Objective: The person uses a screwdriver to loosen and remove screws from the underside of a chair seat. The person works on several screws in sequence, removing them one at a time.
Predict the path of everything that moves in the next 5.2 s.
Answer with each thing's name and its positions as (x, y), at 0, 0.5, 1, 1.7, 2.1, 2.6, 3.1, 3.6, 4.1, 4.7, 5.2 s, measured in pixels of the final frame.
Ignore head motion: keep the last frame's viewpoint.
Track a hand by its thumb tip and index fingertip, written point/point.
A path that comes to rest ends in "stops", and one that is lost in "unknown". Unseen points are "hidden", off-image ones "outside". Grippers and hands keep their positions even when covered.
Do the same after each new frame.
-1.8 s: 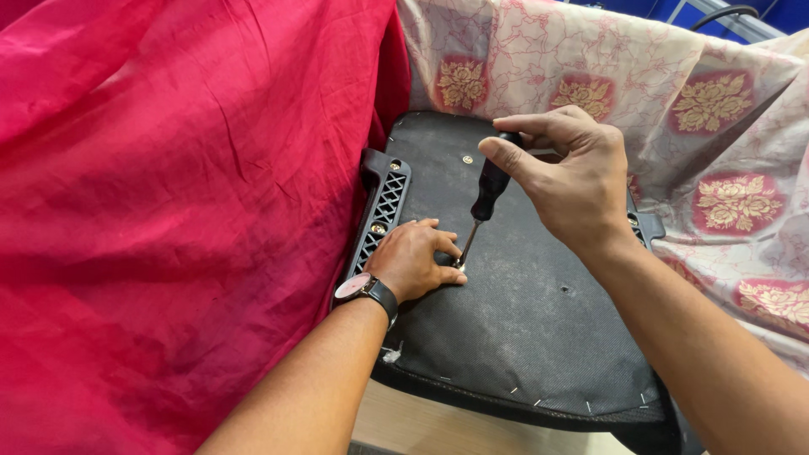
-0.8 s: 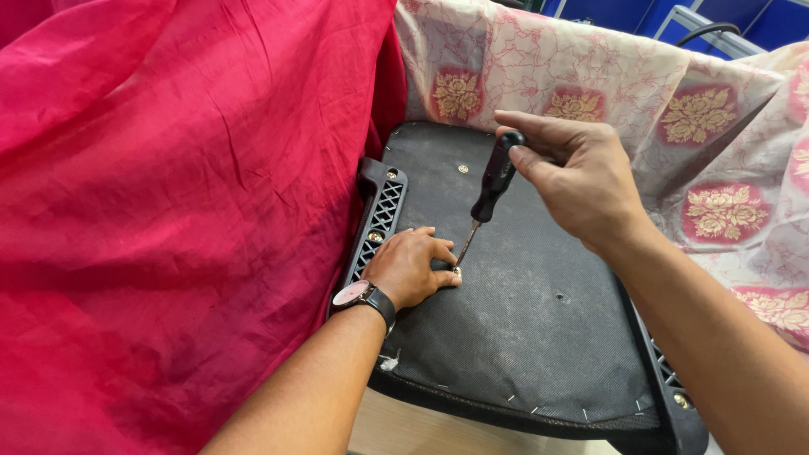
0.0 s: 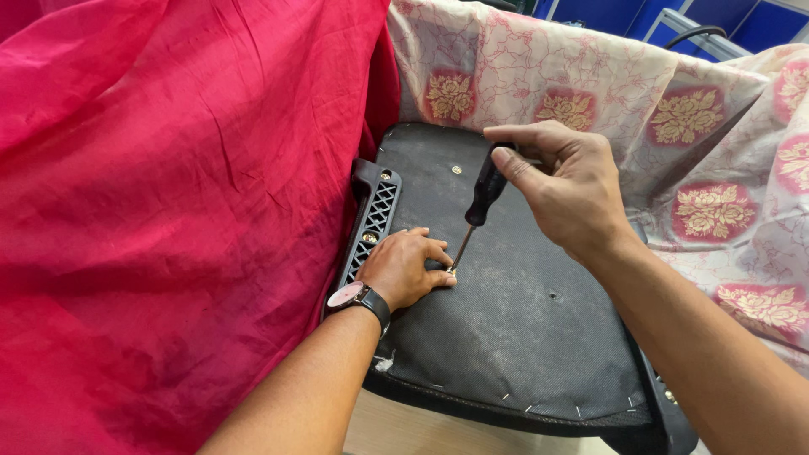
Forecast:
black-handled screwdriver: (480, 209) (476, 207) (483, 208) (480, 206) (484, 205) (486, 204) (486, 208) (496, 209) (503, 212) (472, 191) (466, 193)
brass screw: (450, 270) (451, 271) (452, 270) (452, 270) (452, 270) (453, 269) (453, 271) (454, 266) (462, 269) (449, 251) (447, 248)
left hand: (454, 284)/(449, 268) (454, 284)/(448, 265) (454, 284)/(449, 263) (453, 284)/(449, 265) (454, 284)/(448, 262) (454, 283)/(448, 263) (453, 283)/(449, 262) (452, 279)/(447, 259) (455, 282)/(445, 260) (454, 271)/(446, 248) (454, 270)/(447, 249)
right hand: (497, 158)/(490, 139) (490, 160)/(489, 131) (494, 161)/(496, 133) (496, 159)/(492, 132) (505, 154)/(503, 127) (506, 154)/(501, 131) (511, 158)/(506, 136) (518, 155)/(510, 132) (519, 163)/(530, 134) (472, 145)/(486, 124) (467, 162)/(479, 132)

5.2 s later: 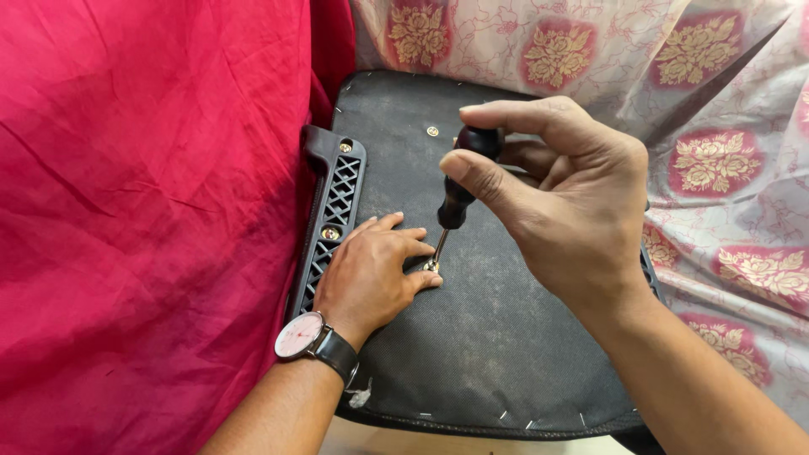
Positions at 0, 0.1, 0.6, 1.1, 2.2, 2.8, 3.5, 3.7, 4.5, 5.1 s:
black-handled screwdriver: (455, 206) (456, 208) (455, 207) (465, 203) (467, 211) (474, 208) (474, 210) (477, 211) (481, 235) (484, 260)
brass screw: (431, 265) (431, 267) (429, 268) (427, 271) (426, 274) (431, 271) (434, 270) (437, 264) (431, 233) (470, 261)
left hand: (440, 279)/(430, 251) (441, 280)/(429, 251) (443, 283)/(432, 253) (439, 284)/(429, 253) (440, 288)/(428, 257) (439, 286)/(427, 254) (438, 284)/(426, 253) (436, 284)/(426, 253) (439, 241)/(423, 240) (473, 266)/(467, 262)
right hand: (455, 162)/(471, 116) (462, 158)/(473, 115) (460, 151)/(472, 114) (480, 138)/(486, 96) (486, 149)/(500, 114) (490, 150)/(505, 109) (492, 167)/(496, 120) (490, 165)/(495, 131) (542, 243)/(547, 237) (517, 280)/(519, 263)

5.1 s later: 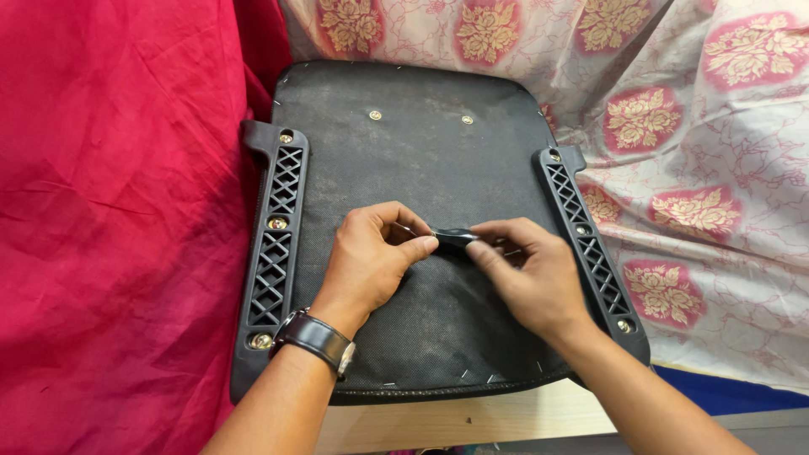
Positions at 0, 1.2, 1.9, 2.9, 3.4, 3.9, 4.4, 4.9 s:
black-handled screwdriver: (445, 236) (401, 238) (511, 217) (498, 211) (500, 167) (524, 74) (491, 56) (484, 58)
brass screw: (430, 236) (462, 236) hidden hidden hidden hidden hidden hidden
left hand: (432, 240)/(428, 237) (461, 248)/(471, 205) (548, 255)/(548, 227) (492, 223)/(475, 197) (457, 205)/(441, 165) (459, 162)/(426, 126) (462, 144)/(435, 109) (466, 147)/(450, 126)
right hand: (477, 251)/(478, 235) (477, 234)/(462, 235) (590, 302)/(580, 306) (612, 164)/(597, 186) (509, 184)/(521, 173) (538, 42)/(548, 32) (499, 27)/(516, 6) (495, 37)/(518, 8)

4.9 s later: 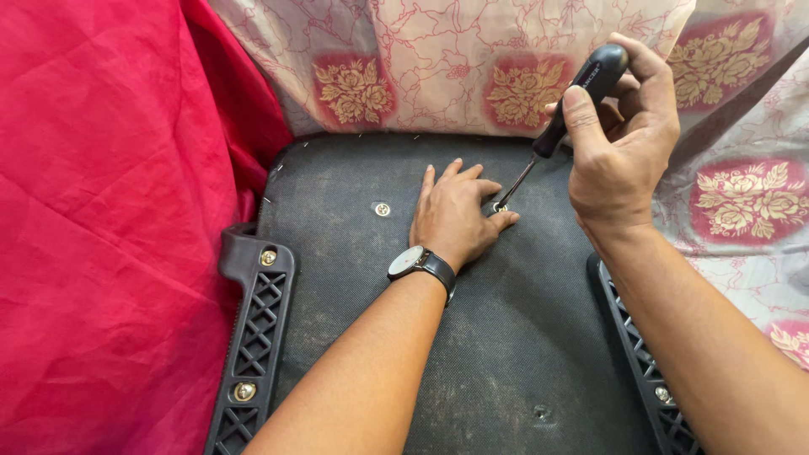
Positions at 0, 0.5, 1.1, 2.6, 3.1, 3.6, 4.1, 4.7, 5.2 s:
black-handled screwdriver: (556, 131) (558, 133) (552, 140) (548, 141) (546, 139) (545, 140) (557, 141) (573, 142) (557, 143)
left hand: (519, 220)/(498, 187) (515, 216)/(500, 201) stops
right hand: (571, 90)/(610, 46) (573, 96)/(611, 44) (570, 102)/(609, 55) (582, 87)/(593, 53) (574, 88)/(585, 53) (571, 84)/(582, 53) (594, 82)/(596, 54) (606, 87)/(632, 64) (580, 78)/(602, 90)

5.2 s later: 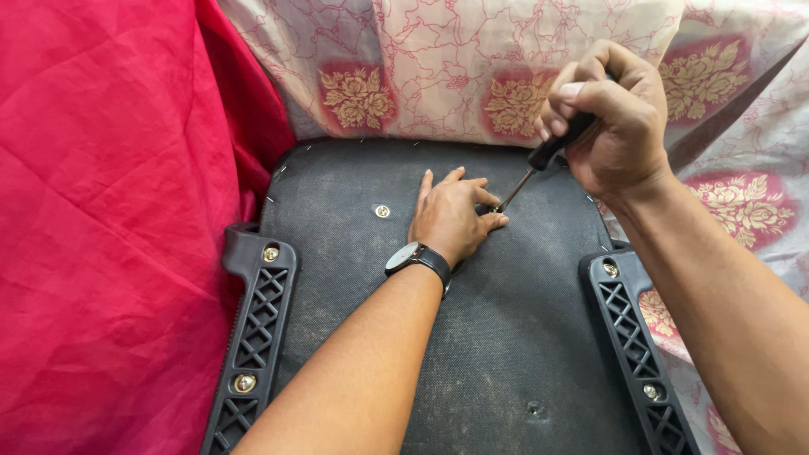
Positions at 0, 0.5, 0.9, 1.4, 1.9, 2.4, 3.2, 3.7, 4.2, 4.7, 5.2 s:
black-handled screwdriver: (552, 145) (562, 145) (546, 140) (541, 144) (536, 137) (521, 137) (530, 132) (536, 134) (534, 135) stops
left hand: (507, 221)/(498, 206) (507, 220)/(496, 204) (505, 220)/(496, 205) (507, 221)/(496, 203) (507, 222)/(496, 205) (507, 222)/(496, 203) (508, 221)/(496, 204) (511, 221)/(491, 191) stops
right hand: (573, 86)/(595, 98) (627, 43)/(596, 95) (595, 43)/(572, 80) (605, 22)/(580, 62) (568, 34)/(564, 58) (537, 64)/(542, 36) (567, 64)/(556, 40) (589, 57)/(569, 44) (570, 64)/(568, 44) (543, 74)/(548, 58) (546, 74)/(559, 44)

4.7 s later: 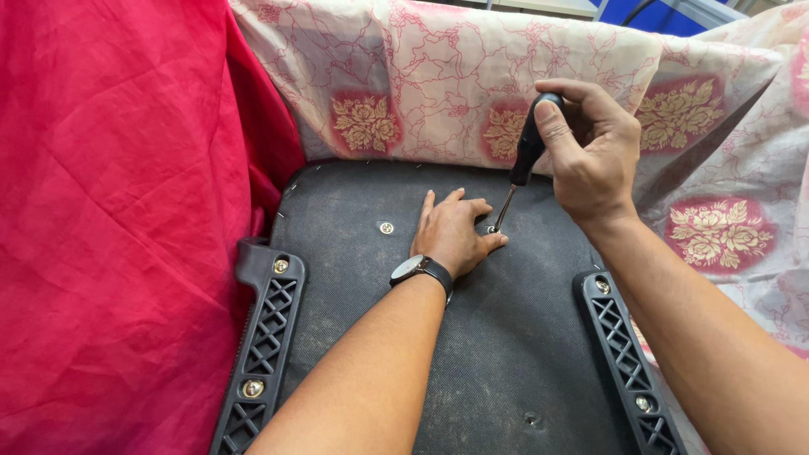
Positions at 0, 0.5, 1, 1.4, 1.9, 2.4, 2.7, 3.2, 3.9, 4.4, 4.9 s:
right hand: (536, 105)/(541, 91) (539, 105)/(550, 79) (539, 97)/(540, 78) (551, 91)/(552, 75) (535, 94)/(535, 78) (545, 87)/(540, 70) (526, 99)/(535, 79) (545, 89)/(548, 75) (546, 88)/(550, 71) (554, 88)/(546, 76) (553, 89)/(541, 70)

